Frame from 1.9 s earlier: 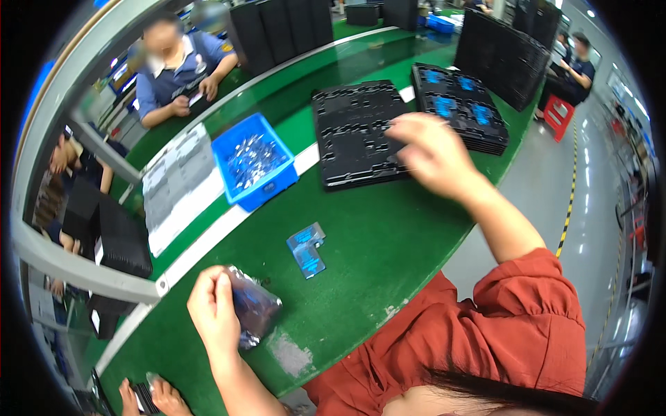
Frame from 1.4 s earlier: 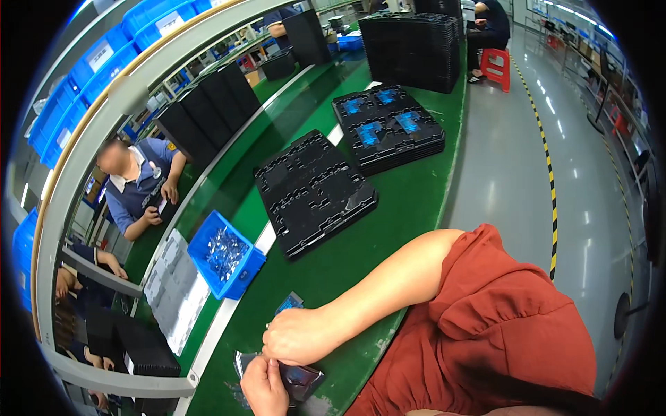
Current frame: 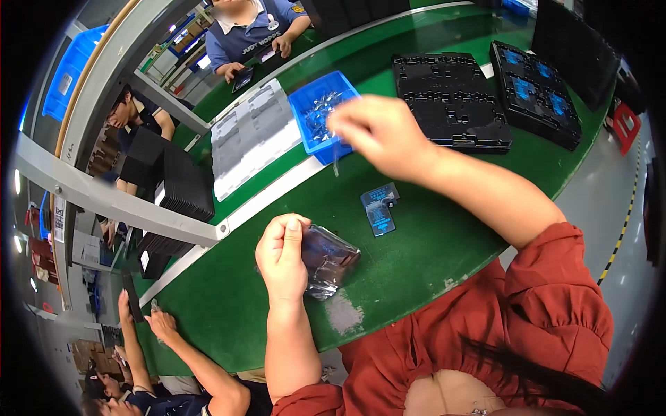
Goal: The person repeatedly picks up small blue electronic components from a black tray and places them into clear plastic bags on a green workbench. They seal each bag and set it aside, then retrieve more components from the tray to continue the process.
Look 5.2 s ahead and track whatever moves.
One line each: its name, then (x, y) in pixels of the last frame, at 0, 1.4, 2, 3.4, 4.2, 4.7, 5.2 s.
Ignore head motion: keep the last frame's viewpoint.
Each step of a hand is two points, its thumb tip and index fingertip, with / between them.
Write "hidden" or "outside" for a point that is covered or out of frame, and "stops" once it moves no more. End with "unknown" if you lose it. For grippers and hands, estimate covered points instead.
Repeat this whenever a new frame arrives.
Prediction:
silvery anti-static bag: (328, 260) (360, 240) (357, 249) (292, 239) (316, 273) outside hidden
pile of empty anti-static bags: hidden (279, 256) (279, 256) (283, 246) (313, 283) outside hidden
small blue circuit board: hidden hidden (367, 228) (374, 196) (376, 204) stops
left hand: (293, 218)/(304, 222) (351, 234)/(351, 215) (352, 241)/(346, 237) (267, 240)/(267, 248) (301, 282)/(289, 274) outside outside
right hand: (337, 127)/(334, 121) (346, 206)/(352, 221) (357, 212)/(359, 207) (371, 173)/(385, 177) (367, 205)/(360, 191) (368, 232)/(359, 221) (369, 237)/(357, 224)

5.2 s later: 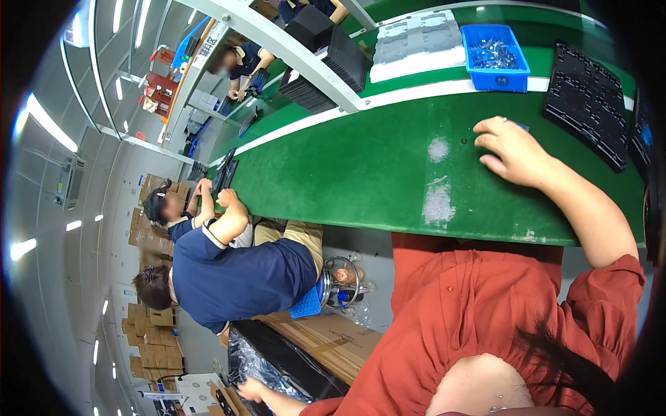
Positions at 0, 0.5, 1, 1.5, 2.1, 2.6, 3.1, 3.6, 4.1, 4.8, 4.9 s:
left hand: (245, 380)/(239, 384) (336, 140)/(336, 132) (427, 113)/(431, 110) (434, 118)/(437, 114) (439, 122)/(442, 117) (437, 123)/(441, 118) (437, 124)/(439, 120) (437, 124)/(440, 119) (435, 122)/(437, 118) (427, 117)/(429, 112) (418, 113)/(419, 107)
right hand: (487, 161)/(483, 145) (474, 247)/(441, 217) (474, 251)/(440, 227) (478, 251)/(443, 227) (485, 258)/(447, 226) (482, 253)/(444, 225) (481, 254)/(442, 226) (481, 252)/(444, 224) (480, 252)/(444, 225) (483, 253)/(445, 226) (485, 254)/(445, 225)

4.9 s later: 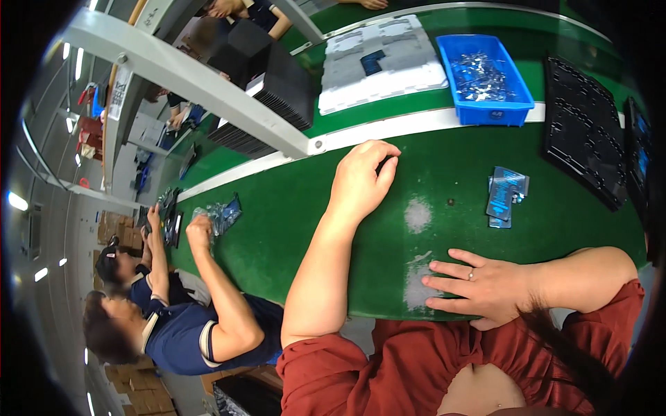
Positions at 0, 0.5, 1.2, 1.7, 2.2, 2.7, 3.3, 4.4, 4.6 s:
silvery anti-static bag: (222, 215) (222, 211) (401, 225) (415, 210) stops
silvery anti-static bag: hidden hidden (198, 228) (209, 220) (246, 205) (341, 220) (419, 252) (425, 220) (435, 222)
left hand: (391, 160)/(391, 152) (219, 212)/(213, 209) (353, 209)/(353, 198) (217, 207)/(211, 210) (249, 218)/(249, 217) (339, 201)/(330, 189) (399, 212)/(397, 206) (394, 160)/(404, 167) (411, 171)/(416, 174)
right hand: (476, 322)/(432, 302) (475, 323)/(433, 302) (476, 324)/(432, 302) (476, 323)/(435, 304) (476, 324)/(432, 302) (470, 319)/(429, 298) (458, 256)/(458, 221) (507, 155)/(491, 159) (471, 184)/(463, 187)

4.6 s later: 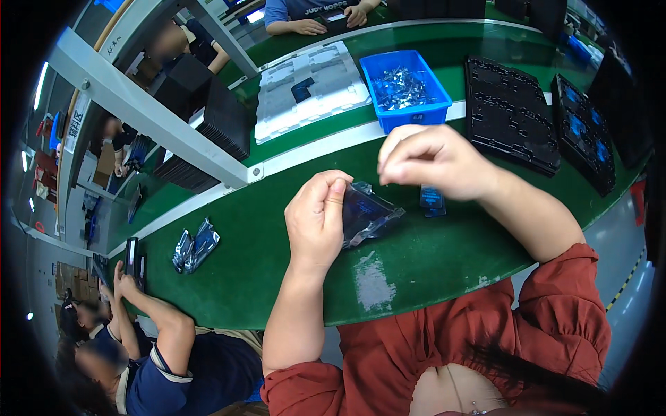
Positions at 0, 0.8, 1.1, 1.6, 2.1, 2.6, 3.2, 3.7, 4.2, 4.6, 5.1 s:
silvery anti-static bag: (365, 213) (383, 222) (385, 225) (295, 187) (297, 197) stops
small blue circuit board: hidden hidden (378, 203) (432, 176) (444, 169) stops
silvery anti-static bag: (203, 244) (203, 244) (203, 244) (203, 244) (197, 252) (242, 249) (215, 249) (421, 241) (407, 275) (373, 233) (379, 225)
silvery anti-static bag: (183, 251) (183, 251) (183, 251) (183, 251) (203, 241) (261, 234) (257, 250) stops
left hand: (339, 177)/(345, 180) (361, 188)/(363, 186) (358, 183)/(360, 182) (271, 166)/(270, 160) (192, 235)/(176, 235) (254, 244)/(224, 231) (186, 231)/(190, 228) (399, 212)/(392, 214) (408, 233)/(404, 242) (349, 187)/(354, 200) (354, 187)/(357, 193)
right hand: (394, 176)/(389, 181) (387, 205)/(384, 201) (388, 191)/(388, 187) (429, 152)/(430, 150) (418, 184)/(414, 171) (424, 195)/(417, 183) (407, 216)/(403, 207) (409, 221)/(412, 210) (436, 265)/(442, 251) (438, 323)/(448, 312) (400, 210)/(397, 206)

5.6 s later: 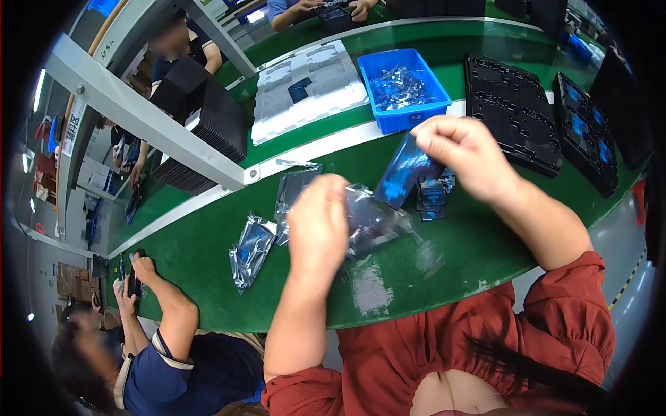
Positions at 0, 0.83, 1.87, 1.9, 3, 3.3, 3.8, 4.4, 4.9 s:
silvery anti-static bag: (369, 222) (290, 197) (300, 198) stops
small blue circuit board: (406, 170) (428, 187) (448, 169) stops
silvery anti-static bag: (252, 252) (252, 252) (334, 252) (354, 243) (388, 263) (367, 233) (383, 229) (385, 223) (395, 223)
left hand: (338, 182)/(339, 185) (255, 155)/(258, 153) (291, 210)/(290, 200) (326, 207)/(325, 198) (386, 207)/(384, 215) (348, 176)/(352, 185) (358, 177)/(362, 184) (356, 178)/(360, 183) (364, 185)/(359, 188)
right hand: (420, 140)/(418, 150) (424, 170)/(430, 162) (408, 217)/(401, 197) (407, 221)/(399, 197) (422, 246)/(433, 236) (423, 320)/(423, 310) (404, 114)/(393, 88) (406, 206)/(402, 202) (404, 197)/(395, 196)

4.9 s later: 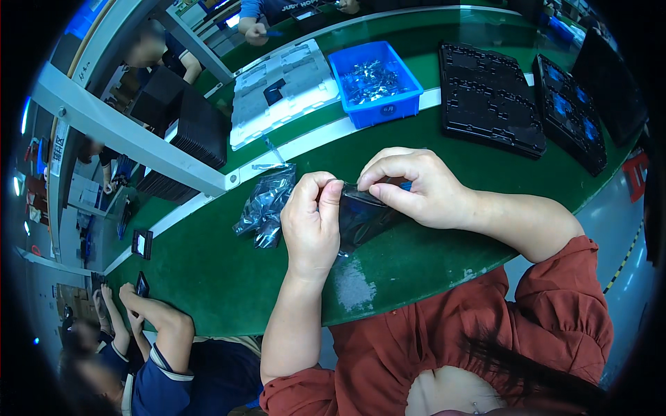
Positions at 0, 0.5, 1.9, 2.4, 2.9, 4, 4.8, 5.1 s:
silvery anti-static bag: (363, 216) (364, 227) (302, 228) stops
silvery anti-static bag: hidden hidden (205, 265) (264, 239) (378, 247) (338, 229) (354, 221) (364, 226)
left hand: (335, 181)/(331, 184) (359, 184)/(350, 184) (198, 257)/(197, 250) (229, 215)/(231, 206) (375, 212)/(367, 215) (310, 183)/(316, 192) (330, 186)/(330, 188) (348, 190)/(344, 192)
right hand: (375, 190)/(366, 189) (378, 202)/(373, 196) (393, 172)/(388, 164) (376, 210)/(364, 192) (384, 217)/(387, 210) (379, 231)/(386, 219) (372, 207)/(366, 200) (371, 214)/(370, 207)

